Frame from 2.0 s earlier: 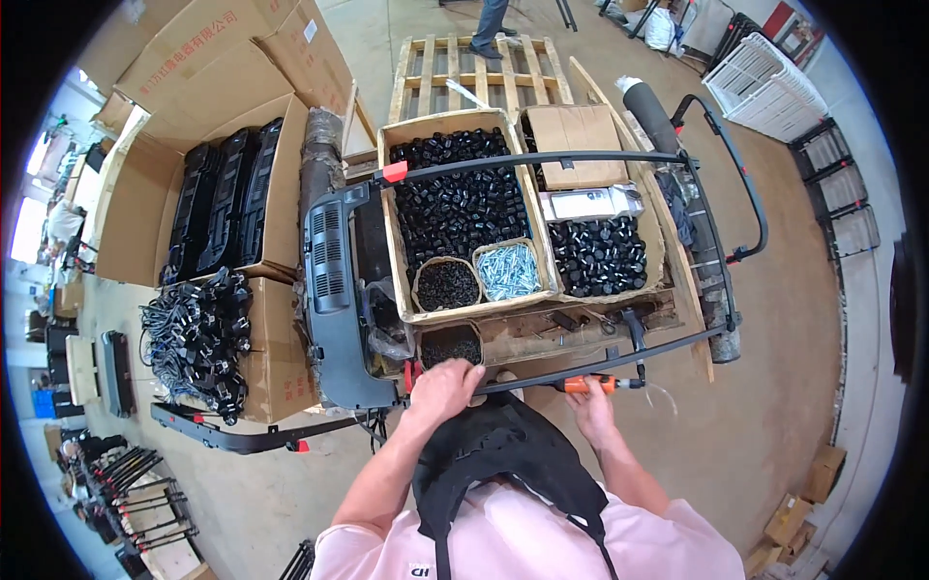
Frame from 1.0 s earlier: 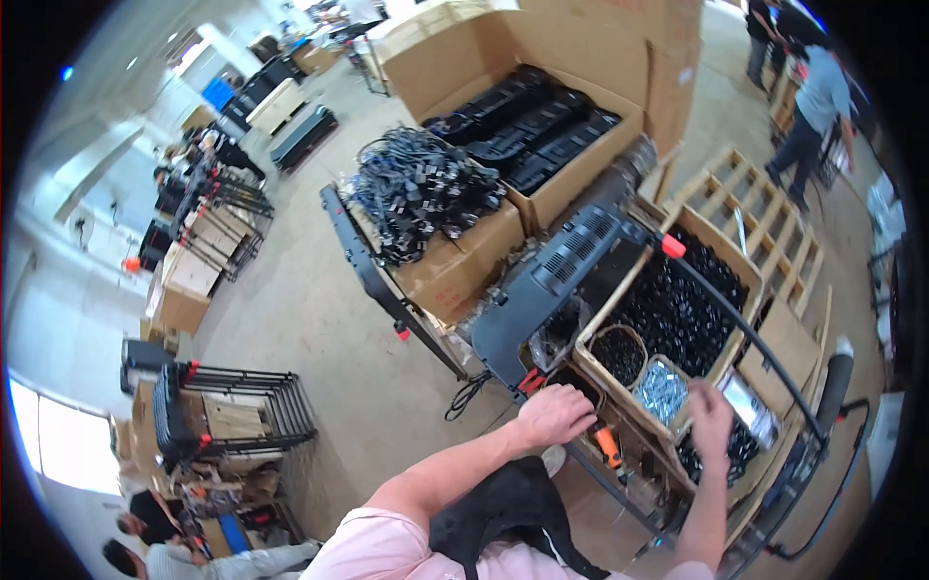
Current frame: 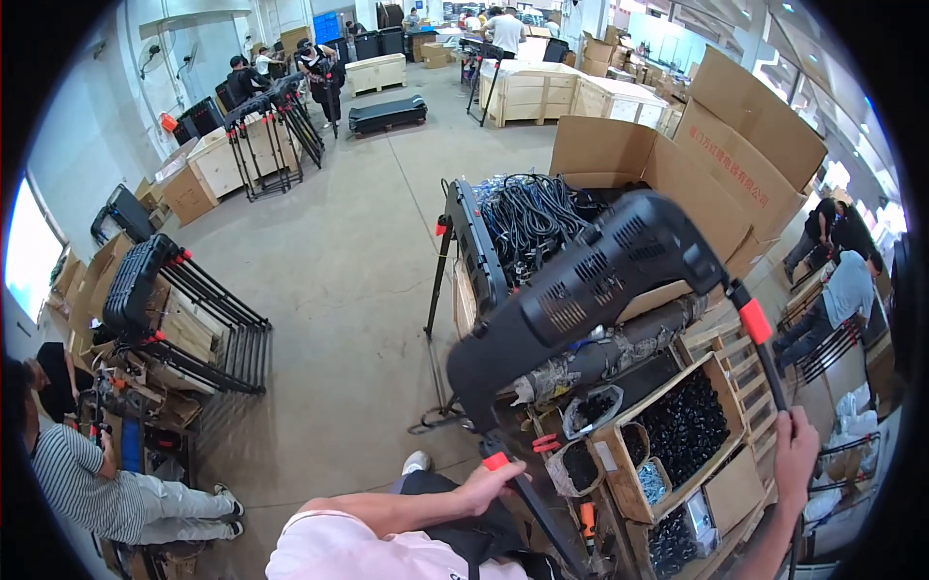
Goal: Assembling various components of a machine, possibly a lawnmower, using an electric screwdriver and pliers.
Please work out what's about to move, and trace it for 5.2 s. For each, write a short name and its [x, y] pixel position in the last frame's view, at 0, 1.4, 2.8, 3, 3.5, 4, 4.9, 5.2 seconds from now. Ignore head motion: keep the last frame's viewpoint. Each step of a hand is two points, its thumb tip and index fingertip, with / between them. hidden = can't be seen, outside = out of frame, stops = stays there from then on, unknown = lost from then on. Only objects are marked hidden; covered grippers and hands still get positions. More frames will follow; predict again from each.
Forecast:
black tubular frame with plastic console: [581, 297] [421, 269] hidden hidden hidden hidden hidden hidden
bare black tubular frame with red clips: outside outside outside outside outside [763, 571] [709, 564] [709, 575]
left hand: [520, 462]/[524, 469] [417, 258]/[418, 252] [476, 449]/[469, 447] [506, 469]/[501, 466] [517, 467]/[512, 456] [672, 520]/[666, 523] [669, 476]/[659, 486] [673, 473]/[663, 482]
right hand: [783, 416]/[785, 425] [451, 430]/[453, 416] [613, 579]/[612, 579] outside outside outside outside outside

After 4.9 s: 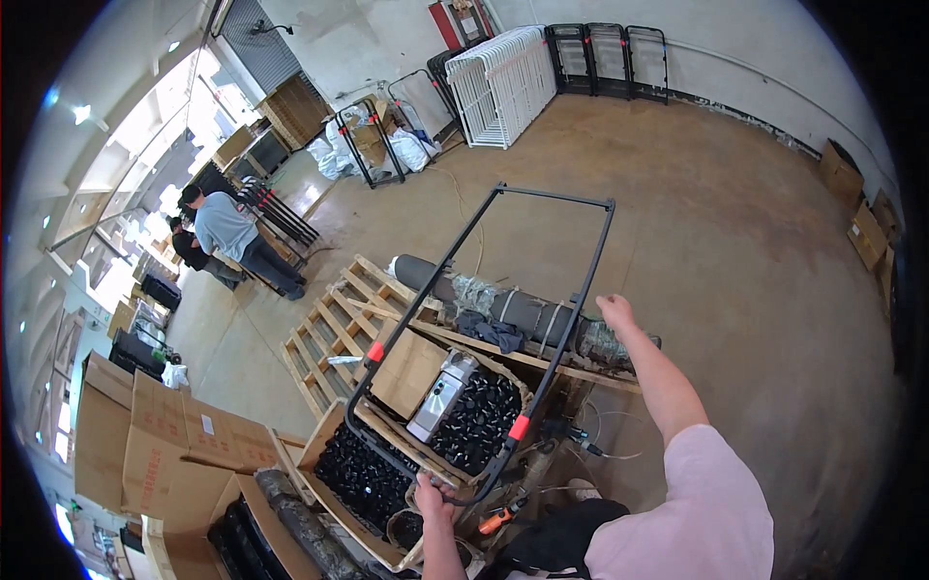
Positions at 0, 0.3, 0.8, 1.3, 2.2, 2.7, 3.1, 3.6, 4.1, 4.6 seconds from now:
bare black tubular frame with red clips: [486, 333] [498, 325] [461, 386] [426, 460] [412, 492] [451, 457] [459, 445] [464, 446] [466, 432] [466, 432]
black pneumatic drill with air hose: [570, 434] [570, 434] [570, 434] [570, 434] [570, 434] [561, 433] [557, 416] [605, 425] [629, 331] [617, 325]
left hand: [418, 472]/[433, 473] [414, 465]/[428, 471] [379, 546]/[386, 550] outside outside [444, 538]/[444, 532] [517, 493]/[519, 486] [564, 421]/[568, 417] [627, 304]/[636, 311] [612, 297]/[619, 309]
right hand: [598, 299]/[603, 301] [588, 265]/[589, 275] [578, 351]/[579, 365] [546, 452]/[545, 463] [556, 460]/[561, 466] [561, 428]/[568, 405] [558, 420]/[561, 397] [622, 437]/[627, 429] [635, 346]/[645, 354] [623, 341]/[638, 354]

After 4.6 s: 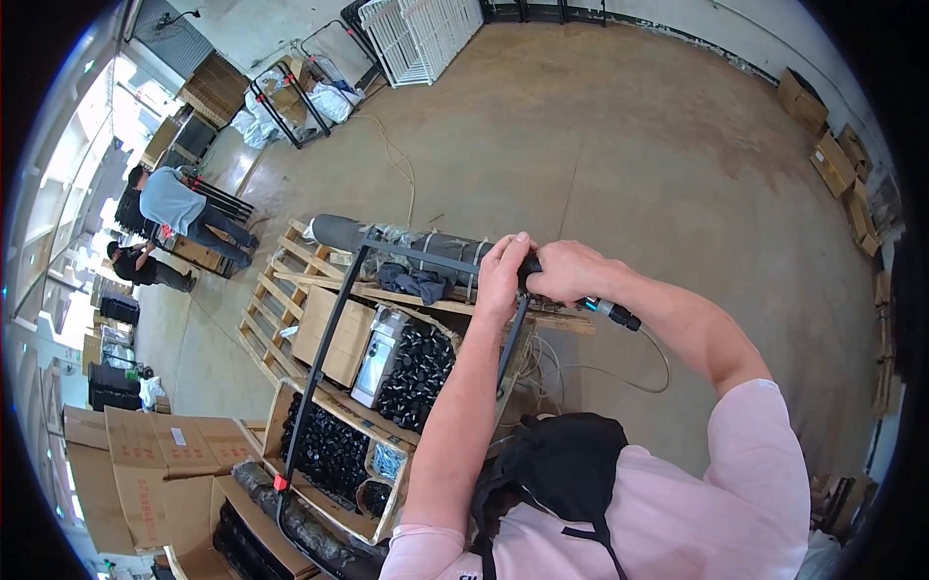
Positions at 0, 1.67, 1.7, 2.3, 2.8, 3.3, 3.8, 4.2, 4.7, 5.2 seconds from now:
black pneumatic drill with air hose: [530, 268] [522, 250] [507, 245] [332, 215] [326, 217] [328, 220] [334, 218] [323, 222] [355, 459] [339, 511]
left hand: [522, 236]/[534, 248] [512, 222]/[521, 238] [497, 217]/[508, 233] [323, 197]/[337, 202] [321, 202]/[333, 206] [324, 207]/[334, 210] [327, 204]/[336, 207] [315, 269]/[327, 269] [333, 443]/[354, 434] [324, 503]/[341, 506]
right hand: [541, 284]/[561, 297] [519, 276]/[528, 265] [507, 272]/[518, 263] [343, 228]/[357, 229] [340, 228]/[355, 231] [347, 230]/[359, 234] [355, 232]/[362, 233] [333, 235]/[347, 230] [379, 460]/[349, 443] [362, 513]/[333, 500]

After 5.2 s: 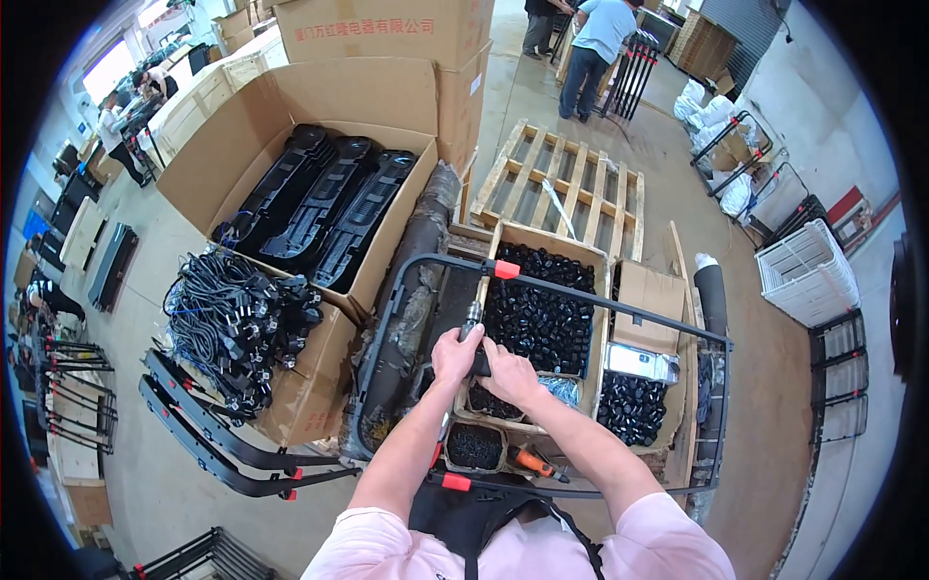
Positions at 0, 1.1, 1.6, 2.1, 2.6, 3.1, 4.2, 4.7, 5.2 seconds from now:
black pneumatic drill with air hose: [476, 349] [480, 338] [485, 332] [482, 331] [478, 333] [495, 345] [499, 334] stops
left hand: [481, 328]/[469, 341] [488, 317]/[469, 324] [492, 313]/[464, 313] [493, 318]/[461, 318] [488, 325]/[461, 326] [505, 335]/[480, 333] [509, 326]/[483, 323] stops
right hand: [483, 380]/[490, 341] [480, 368]/[498, 326] [482, 363]/[495, 326] [481, 366]/[487, 334] [478, 373]/[485, 343] [496, 380]/[509, 344] [501, 371]/[515, 332] [501, 366]/[507, 337] [498, 372]/[504, 343]

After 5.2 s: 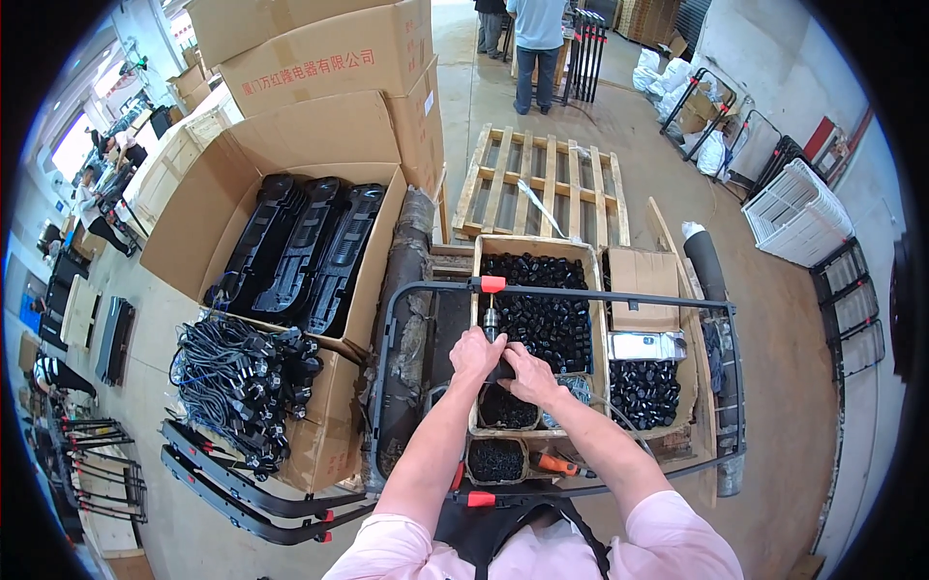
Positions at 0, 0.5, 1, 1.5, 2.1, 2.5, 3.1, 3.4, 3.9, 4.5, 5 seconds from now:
black pneumatic drill with air hose: [495, 345] [493, 357] [502, 472] [470, 538] [463, 528] [463, 524] [462, 514] [462, 513] [462, 522] [477, 529] [477, 523]
left hand: [505, 337]/[479, 339] [504, 347]/[477, 349] [514, 470]/[498, 470] [480, 535]/[474, 538] [466, 522]/[460, 530] [468, 520]/[460, 523] [472, 510]/[461, 510] [472, 510]/[460, 509] unknown
right hand: [504, 384]/[504, 354] [503, 393]/[504, 362] [518, 513]/[518, 484] [490, 567]/[488, 542] [472, 564]/[475, 533] [471, 563]/[478, 531] [473, 555]/[479, 520] [474, 553]/[476, 532] [473, 558]/[474, 539] [485, 564]/[490, 539] [490, 560]/[498, 529]

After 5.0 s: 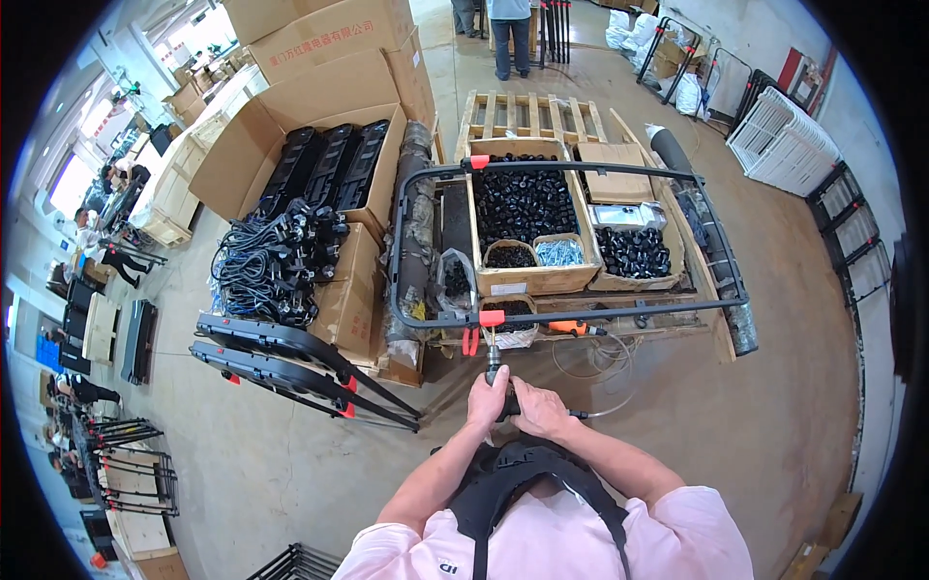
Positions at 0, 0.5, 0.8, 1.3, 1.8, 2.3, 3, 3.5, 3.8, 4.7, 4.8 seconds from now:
black pneumatic drill with air hose: [496, 383] [497, 378] [497, 375] [498, 383] [502, 408] [629, 384] [657, 331] [691, 290] hidden hidden hidden
small black plastic cap: hidden hidden hidden hidden hidden hidden hidden [620, 254] [653, 228] [675, 177] [677, 178]
small black plastic cap: hidden hidden hidden hidden hidden hidden hidden hidden [635, 266] [682, 278] [685, 279]
left hand: [505, 369]/[498, 382] [506, 363]/[496, 376] [506, 361]/[495, 373] [507, 368]/[497, 380] [510, 396]/[506, 408] [584, 375]/[584, 372] [594, 280]/[588, 271] [623, 258]/[619, 253] [655, 227]/[651, 226] [675, 176]/[679, 171] [676, 177]/[680, 173]
right hand: [514, 419]/[516, 380] [515, 413]/[517, 373] [513, 411]/[515, 383] [515, 416]/[517, 396] [523, 440]/[519, 412] [624, 400]/[635, 385] [656, 338]/[668, 325] [680, 307]/[679, 313] [635, 276]/[633, 277] [687, 285]/[679, 274] [690, 286]/[683, 275]

